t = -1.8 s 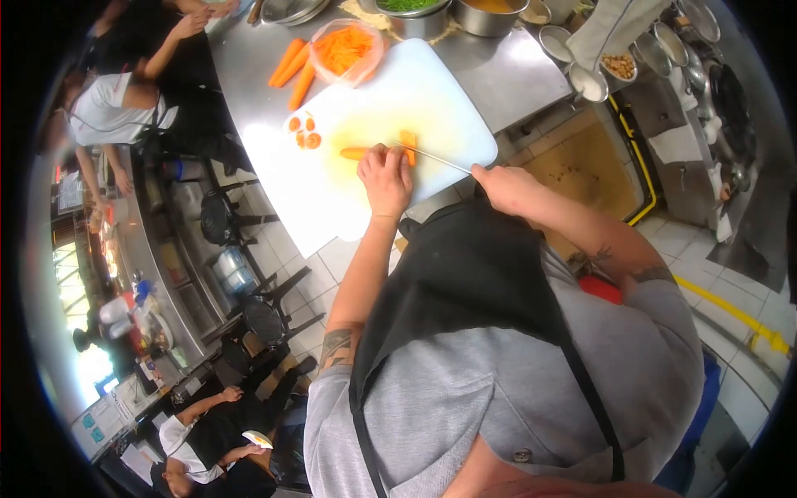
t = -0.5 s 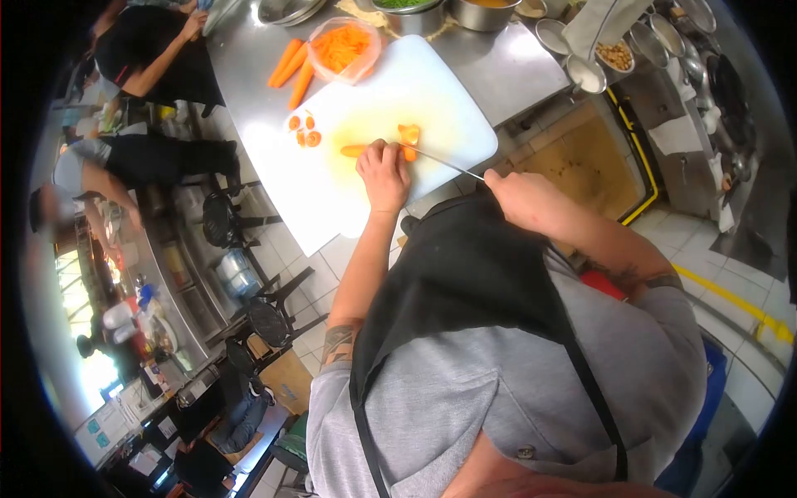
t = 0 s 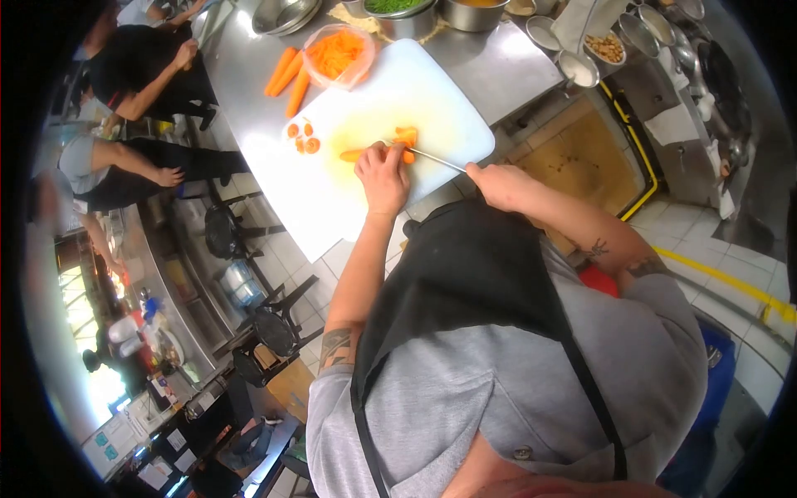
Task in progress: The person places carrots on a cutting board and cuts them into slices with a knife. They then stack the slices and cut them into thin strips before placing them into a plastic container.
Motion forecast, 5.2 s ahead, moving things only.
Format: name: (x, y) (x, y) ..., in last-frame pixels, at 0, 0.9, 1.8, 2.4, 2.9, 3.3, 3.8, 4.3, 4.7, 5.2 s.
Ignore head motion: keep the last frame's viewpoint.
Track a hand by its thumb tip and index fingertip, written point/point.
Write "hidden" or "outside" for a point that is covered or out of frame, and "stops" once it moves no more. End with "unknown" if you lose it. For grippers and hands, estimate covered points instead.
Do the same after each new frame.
chef's knife with yellow handle: (442, 161) (445, 166) (441, 168) (432, 161) (427, 161) (422, 159) (427, 166) (417, 159) stops
left hand: (401, 162)/(402, 146) (398, 157)/(396, 149) (396, 157)/(393, 150) (394, 157)/(391, 151) (394, 158)/(392, 150) (392, 158)/(389, 150) (391, 158)/(388, 152) (392, 162)/(393, 149) (389, 160)/(385, 152) (387, 161)/(386, 152)
right hand: (491, 191)/(480, 174) (498, 197)/(488, 183) (488, 196)/(484, 188) (479, 188)/(471, 176) (475, 193)/(468, 181) (471, 188)/(463, 176) (484, 199)/(475, 185) (465, 186)/(458, 175) (475, 189)/(468, 179) (467, 188)/(464, 179)

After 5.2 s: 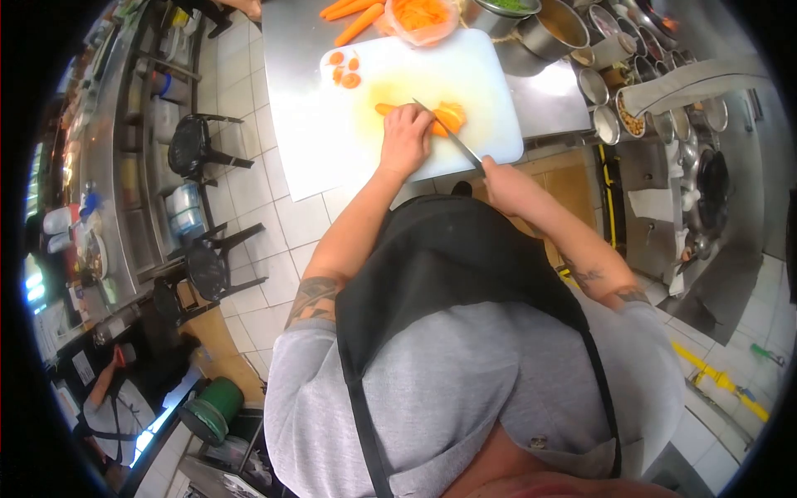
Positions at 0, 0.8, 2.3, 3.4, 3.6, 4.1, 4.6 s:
right hand: (492, 182)/(491, 173) (503, 189)/(508, 181) (504, 187)/(509, 179) (486, 181)/(492, 173) (472, 177)/(479, 168) (492, 184)/(499, 178) (469, 174)/(477, 169)

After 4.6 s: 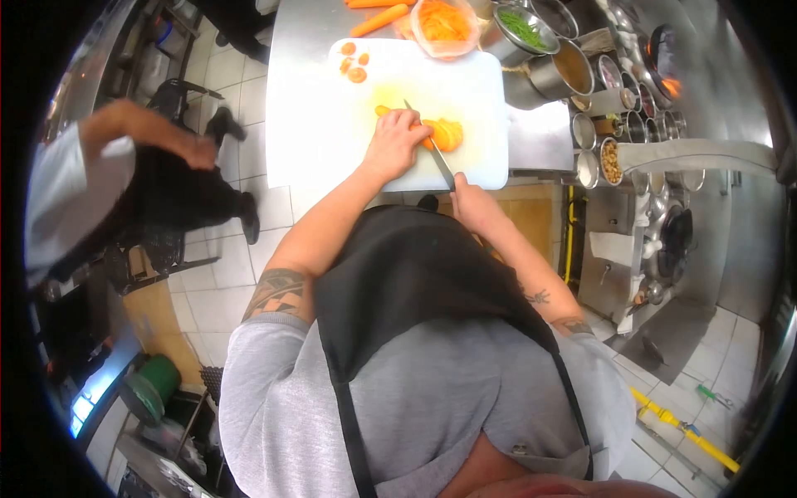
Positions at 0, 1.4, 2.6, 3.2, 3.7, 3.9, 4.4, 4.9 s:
chef's knife with yellow handle: (441, 163) (453, 170) (439, 166) (445, 164) (431, 160) (434, 160) (440, 162) (462, 181)
peeled carrot: (401, 124) (398, 126) (403, 128) (412, 127) (413, 124) (416, 122) (421, 125) (434, 131)
left hand: (417, 139)/(425, 128) (413, 133)/(418, 124) (405, 135)/(417, 123) (409, 129)/(411, 122) (407, 134)/(415, 125) (408, 129)/(411, 122) (407, 128)/(413, 121) (403, 133)/(420, 116)
right hand: (454, 194)/(462, 190) (475, 211)/(484, 205) (455, 201)/(462, 195) (469, 206)/(474, 199) (454, 203)/(454, 191) (461, 204)/(460, 192) (473, 217)/(471, 202) (490, 220)/(491, 210)

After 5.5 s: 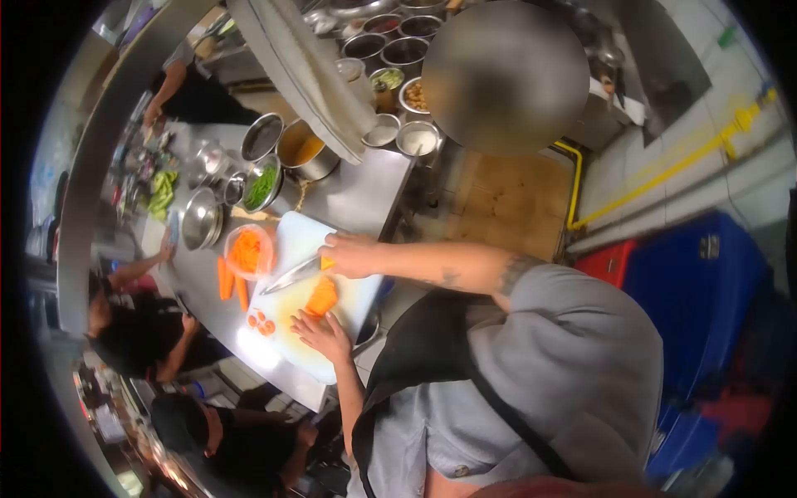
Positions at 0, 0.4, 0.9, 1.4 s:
left hand: (328, 312)/(298, 310) (330, 315)/(298, 320) (324, 305)/(295, 325) (345, 331)/(313, 339)
right hand: (335, 269)/(328, 255) (500, 235)/(498, 231) (483, 195)/(481, 193) (453, 208)/(449, 206)

